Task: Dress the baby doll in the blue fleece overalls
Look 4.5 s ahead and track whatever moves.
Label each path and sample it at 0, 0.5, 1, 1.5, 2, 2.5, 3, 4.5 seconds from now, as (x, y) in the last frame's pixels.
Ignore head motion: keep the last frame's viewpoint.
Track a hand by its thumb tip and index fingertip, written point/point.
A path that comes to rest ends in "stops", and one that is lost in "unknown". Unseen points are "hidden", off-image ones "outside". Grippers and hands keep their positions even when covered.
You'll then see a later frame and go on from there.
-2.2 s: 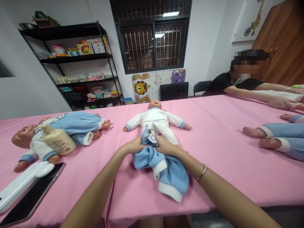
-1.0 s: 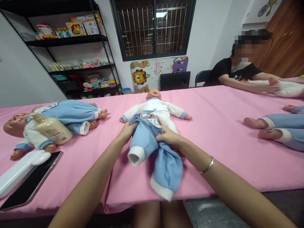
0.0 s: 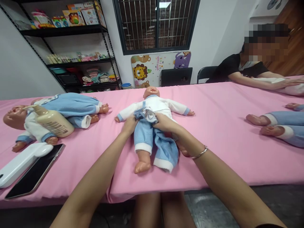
blue fleece overalls: (154, 134) (160, 143) (162, 142) (160, 143) (163, 147) (165, 145) (156, 132) (156, 132)
left hand: (141, 118)/(142, 118) (155, 127)/(148, 100) (157, 131)/(157, 112) (157, 137)/(163, 135) (160, 131)/(163, 135) (163, 129)/(162, 130) (157, 111)/(157, 110) (148, 115)/(148, 111)
right hand: (155, 124)/(150, 120) (156, 119)/(155, 114) (163, 125)/(161, 122) (167, 119)/(167, 114) (158, 109)/(164, 103) (154, 119)/(157, 107) (168, 127)/(158, 116) (163, 117)/(169, 118)

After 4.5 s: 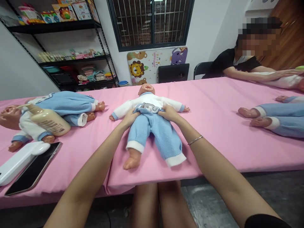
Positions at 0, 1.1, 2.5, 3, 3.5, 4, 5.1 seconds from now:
left hand: (143, 111)/(144, 108) (137, 112)/(137, 112) (131, 119)/(134, 115) unknown
right hand: (158, 113)/(164, 114) (165, 110)/(160, 109) (168, 112)/(168, 109) (166, 111)/(166, 108) (161, 107)/(159, 100) (143, 107)/(146, 103) (146, 116)/(142, 111)

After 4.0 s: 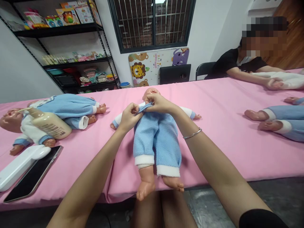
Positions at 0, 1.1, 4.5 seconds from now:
left hand: (143, 112)/(137, 111) (144, 121)/(139, 112) (126, 119)/(123, 116)
right hand: (146, 111)/(148, 106) (149, 119)/(144, 114) (152, 106)/(156, 105)

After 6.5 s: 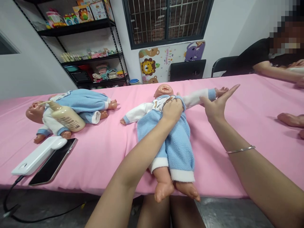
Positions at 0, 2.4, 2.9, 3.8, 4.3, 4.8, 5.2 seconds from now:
blue fleece overalls: (167, 133) (167, 132) (167, 132) (170, 128) (173, 127) (171, 126) (171, 126)
baby doll in white top: (164, 118) (167, 119) (167, 119) (170, 117) (173, 117) (170, 116) (170, 116)
left hand: (179, 103)/(178, 98) (162, 107)/(162, 105) (153, 113)/(151, 119) (153, 124)/(151, 122) (153, 121)/(152, 117) (148, 114)/(145, 112) (145, 112)/(144, 112)
right hand: (203, 97)/(238, 84) (206, 97)/(211, 95) (201, 104)/(206, 100) (186, 105)/(183, 108) (188, 106)/(188, 107) (182, 112)/(182, 109) (156, 166)/(160, 166)

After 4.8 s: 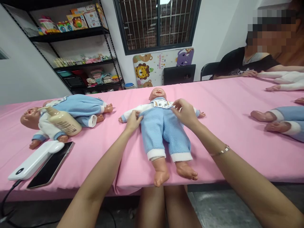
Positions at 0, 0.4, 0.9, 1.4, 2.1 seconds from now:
left hand: (142, 116)/(140, 114) (139, 114)/(139, 114) (145, 111)/(144, 114) (142, 113)/(140, 116) (143, 115)/(140, 111)
right hand: (171, 112)/(171, 110) (149, 161)/(152, 161) (171, 152)/(173, 136) (186, 158)/(184, 146) (202, 154)/(195, 153)

